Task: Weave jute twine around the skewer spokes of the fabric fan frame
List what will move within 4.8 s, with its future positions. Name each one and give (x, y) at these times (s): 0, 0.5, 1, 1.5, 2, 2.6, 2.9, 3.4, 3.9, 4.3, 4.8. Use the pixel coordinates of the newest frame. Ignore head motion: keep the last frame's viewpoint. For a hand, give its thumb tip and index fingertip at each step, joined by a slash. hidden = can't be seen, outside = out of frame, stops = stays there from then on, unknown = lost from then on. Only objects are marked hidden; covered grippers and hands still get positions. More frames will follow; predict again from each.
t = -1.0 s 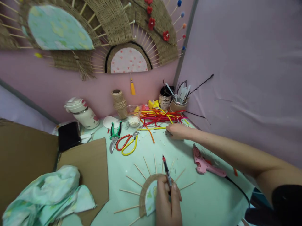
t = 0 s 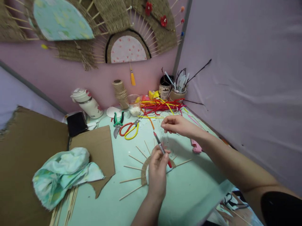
red pen: (162, 149) (158, 147) (182, 135) (168, 160) (168, 160) stops
clear plastic ruler: (166, 138) (151, 142) (135, 146) (147, 155) (145, 151) (147, 147) (148, 147) (148, 149) (148, 147) (148, 146) (147, 144)
fabric fan frame with skewer spokes: (148, 169) (148, 169) (148, 169) (157, 169) stops
left hand: (166, 152)/(169, 151) (164, 151)/(166, 155) (141, 147)/(139, 140) (148, 153)/(143, 146) (146, 155)/(143, 147) (146, 154)/(138, 141) (146, 154)/(138, 142) (146, 154)/(138, 142) (146, 155)/(139, 142) (146, 153)/(143, 147) (144, 153)/(143, 149)
right hand: (161, 126)/(163, 128) (162, 145)/(152, 145) (173, 134)/(168, 132) (168, 182)/(160, 163) (167, 179)/(155, 160) (167, 179)/(157, 162) (167, 178)/(158, 163) (167, 178)/(157, 162) (166, 179)/(159, 165) stops

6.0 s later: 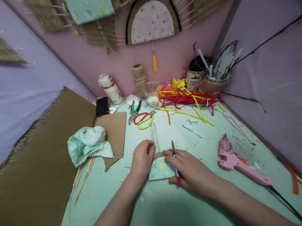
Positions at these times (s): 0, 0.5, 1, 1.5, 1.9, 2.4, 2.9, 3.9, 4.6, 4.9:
red pen: (176, 164) (183, 159) (177, 144) (173, 146) stops
right hand: (172, 182)/(165, 164) (171, 169)/(167, 154) (166, 143)/(164, 147) (164, 145)/(164, 149) stops

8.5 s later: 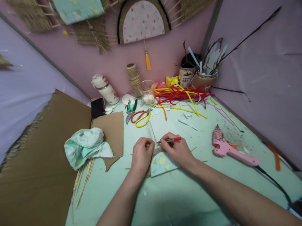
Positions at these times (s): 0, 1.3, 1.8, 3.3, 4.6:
red pen: (170, 140) (169, 139) (170, 139) (182, 136) (172, 152)
clear plastic ruler: (151, 136) (151, 134) (152, 134) (147, 142) (148, 139)
left hand: (152, 143)/(153, 144) (152, 142)/(153, 144) (152, 143)/(153, 144) (144, 138)/(144, 139) (149, 144)/(150, 145)
right hand: (162, 139)/(162, 143) (162, 139)/(161, 143) (162, 139)/(161, 143) (171, 135)/(170, 138) (167, 152)/(162, 149)

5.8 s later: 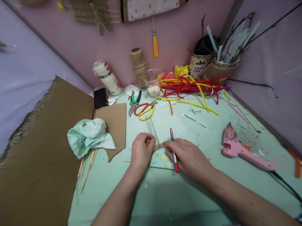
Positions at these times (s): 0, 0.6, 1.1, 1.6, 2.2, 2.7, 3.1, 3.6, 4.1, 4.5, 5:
red pen: (174, 151) (170, 155) (171, 163) (190, 144) (202, 136) (179, 145) (178, 143) (180, 142) (192, 143) (186, 166) (184, 165)
clear plastic ruler: (152, 132) (153, 134) (153, 135) (153, 134) (154, 134) (153, 134) (154, 134) (154, 134) (154, 133) (161, 131) (162, 132)
fabric fan frame with skewer spokes: (161, 157) (160, 161) (161, 164) (169, 164) stops
left hand: (153, 139)/(154, 139) (153, 141)/(155, 141) (155, 144)/(156, 145) (155, 144)/(156, 144) (155, 144)/(156, 144) (156, 144)/(157, 144) (155, 143)/(156, 144) (155, 144)/(156, 145) (155, 143)/(157, 144) (160, 140)/(161, 141) (162, 142)/(163, 142)
right hand: (168, 150)/(165, 148) (165, 167)/(161, 151) (163, 174)/(162, 157) (177, 143)/(169, 136) (187, 131)/(179, 129) (169, 142)/(166, 146) (170, 141)/(169, 145) (174, 139)/(170, 142) (185, 138)/(180, 138) (173, 175)/(174, 158) (173, 176)/(173, 160)

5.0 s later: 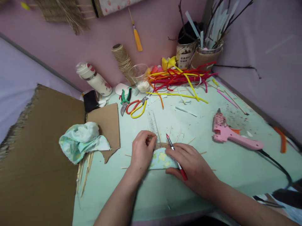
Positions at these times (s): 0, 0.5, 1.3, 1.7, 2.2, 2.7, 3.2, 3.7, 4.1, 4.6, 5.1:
clear plastic ruler: (153, 127) (155, 128) (155, 129) (155, 129) (155, 129) (155, 128) (155, 128) (145, 133) stops
left hand: (154, 137)/(155, 137) (155, 137)/(156, 137) (155, 136)/(152, 132) (155, 137)/(152, 134) (155, 136)/(155, 137) (155, 136)/(155, 137) (153, 136)/(154, 137) (147, 141)/(148, 141) stops

